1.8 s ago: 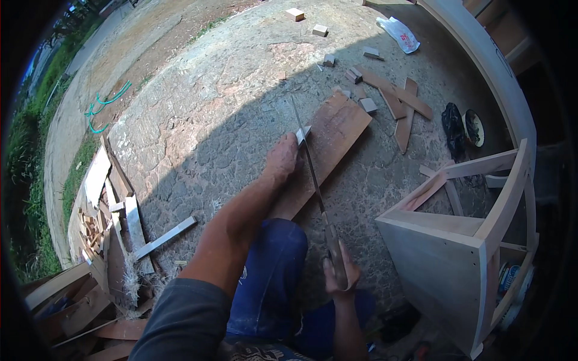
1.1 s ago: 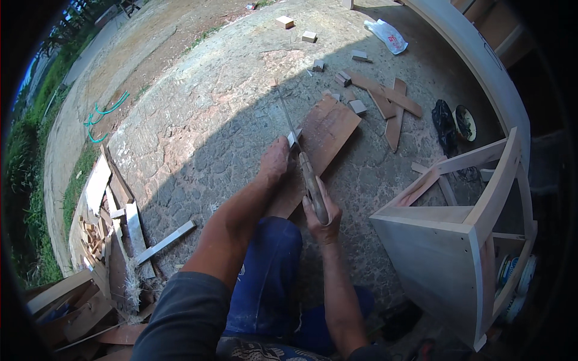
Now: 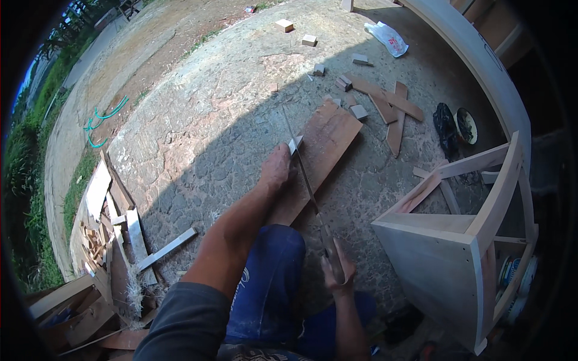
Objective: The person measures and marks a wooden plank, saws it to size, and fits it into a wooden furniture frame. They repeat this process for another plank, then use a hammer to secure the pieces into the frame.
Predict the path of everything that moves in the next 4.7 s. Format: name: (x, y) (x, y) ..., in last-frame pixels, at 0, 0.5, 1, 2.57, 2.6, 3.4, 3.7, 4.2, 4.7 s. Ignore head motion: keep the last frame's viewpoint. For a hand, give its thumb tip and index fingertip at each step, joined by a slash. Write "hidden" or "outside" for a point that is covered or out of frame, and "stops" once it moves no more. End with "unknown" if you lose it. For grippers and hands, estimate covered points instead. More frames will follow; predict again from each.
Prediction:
hand saw with wooden handle: (312, 194) (309, 196) (309, 199) (315, 223) (315, 224) (332, 157) (332, 157) (326, 144) (326, 144)
long pale wooden plank: (294, 144) (292, 145) (291, 143) (293, 147) (293, 149) (243, 227) (233, 251) (276, 255) (399, 248)
left hand: (293, 165)/(285, 154) (290, 162)/(283, 154) (291, 165)/(282, 152) (289, 170)/(281, 159) (290, 170)/(282, 158) (291, 168)/(287, 157) (300, 201)/(313, 170) (378, 292)/(415, 264) (401, 294)/(430, 268)
right hand: (324, 256)/(334, 236) (321, 254)/(332, 234) (322, 256)/(332, 236) (326, 282)/(333, 262) (324, 278)/(332, 259) (334, 226)/(336, 211) (337, 232)/(334, 219) (413, 289)/(410, 274) (464, 326)/(468, 313)

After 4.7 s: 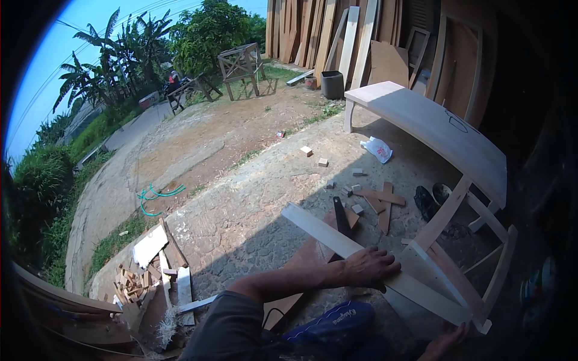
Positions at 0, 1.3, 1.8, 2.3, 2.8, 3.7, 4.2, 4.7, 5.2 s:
long pale wooden plank: (379, 269) (432, 260) (435, 261) (432, 258) (432, 255) (434, 265) (431, 260) (432, 260) (446, 276)
left hand: (383, 289)/(395, 267) (420, 262)/(442, 245) (424, 267)/(443, 251) (423, 265)/(441, 249) (423, 264)/(441, 247) (432, 276)/(452, 258) (437, 279)/(452, 264) (437, 279)/(452, 263) (466, 274)/(461, 266)
right hand: (463, 321)/(467, 315) (441, 287)/(462, 270) (444, 291)/(461, 279) (442, 289)/(457, 277) (452, 285)/(462, 280) (451, 298)/(468, 286) unknown

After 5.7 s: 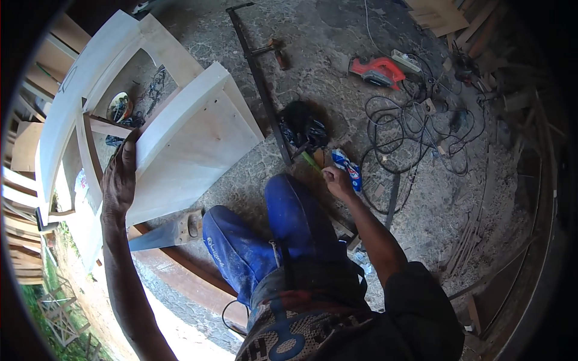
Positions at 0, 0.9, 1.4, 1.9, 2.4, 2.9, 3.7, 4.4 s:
long pale wooden plank: (149, 143) (136, 137) (127, 178) (114, 199) (120, 191) stops
green pencil: hidden (377, 255) (401, 248) (183, 227) (128, 223) (136, 230) (133, 213) hidden
left hand: (125, 143)/(133, 132) (116, 145)/(125, 131) (140, 153)/(125, 133) (189, 230)/(191, 209) (133, 226)/(128, 218) (138, 235)/(133, 231) (136, 218)/(130, 209) (131, 207)/(129, 198)
right hand: (324, 173)/(324, 170) (381, 253)/(380, 250) (389, 241)/(393, 235) (216, 235)/(210, 232) (110, 179)/(101, 159) (112, 182)/(103, 157) unknown

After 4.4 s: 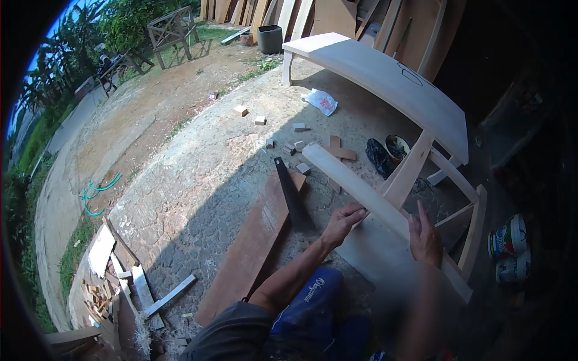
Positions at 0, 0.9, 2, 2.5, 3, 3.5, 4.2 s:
long pale wooden plank: (390, 215) (356, 217) (446, 308) (443, 312) (446, 315) (444, 310) (441, 301)
metal try square: hidden hidden outside outside (424, 292) (424, 286) (415, 276)
left hand: (363, 212)/(368, 208) (362, 247)/(378, 237) (423, 336)/(432, 322) (423, 333)/(427, 327) (422, 335)/(426, 330) (430, 328)/(424, 322) (429, 317)/(423, 310)
right hand: (413, 219)/(421, 203) (380, 269)/(381, 254) outside outside (415, 342)/(417, 334) (418, 337)/(421, 327) (438, 348)/(458, 333)

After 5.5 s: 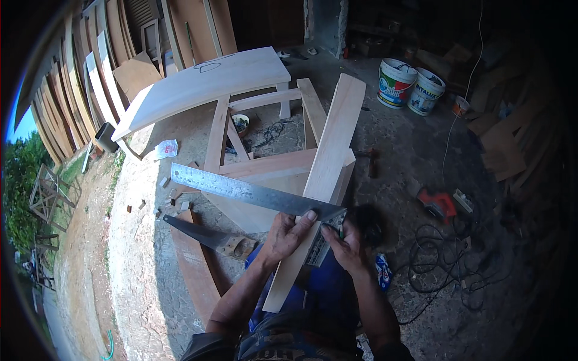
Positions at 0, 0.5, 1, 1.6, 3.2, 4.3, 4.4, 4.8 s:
hand saw with wooden handle: (211, 239) (211, 239) (211, 239) (211, 239) (191, 251) (180, 253) stops
long pale wooden plank: (322, 187) (202, 191) (163, 294) (162, 288) (209, 336) (187, 258) stops
metal try square: (269, 199) (430, 225) hidden hidden hidden hidden hidden hidden
left hand: (316, 215)/(317, 212) (197, 202)/(210, 195) (160, 276)/(150, 280) (162, 273)/(153, 278) (219, 335)/(202, 329) (190, 244)/(188, 245) stops
right hand: (325, 228)/(324, 219) (411, 258)/(405, 255) (390, 277)/(396, 273) (325, 253)/(329, 244) (243, 262)/(238, 250) (236, 277)/(233, 261) stops

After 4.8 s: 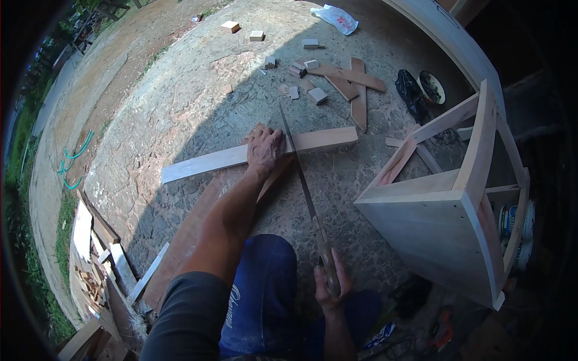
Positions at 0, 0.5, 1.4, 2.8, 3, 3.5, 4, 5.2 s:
hand saw with wooden handle: (312, 208) (310, 211) (313, 222) (308, 209) (309, 213) (306, 212) (305, 207) (297, 166)
right hand: (317, 270)/(334, 251) (317, 270)/(334, 250) (320, 283)/(336, 262) (315, 263)/(329, 242) (314, 272)/(329, 251) (312, 267)/(325, 248) (312, 260)/(323, 240) (302, 230)/(315, 208)

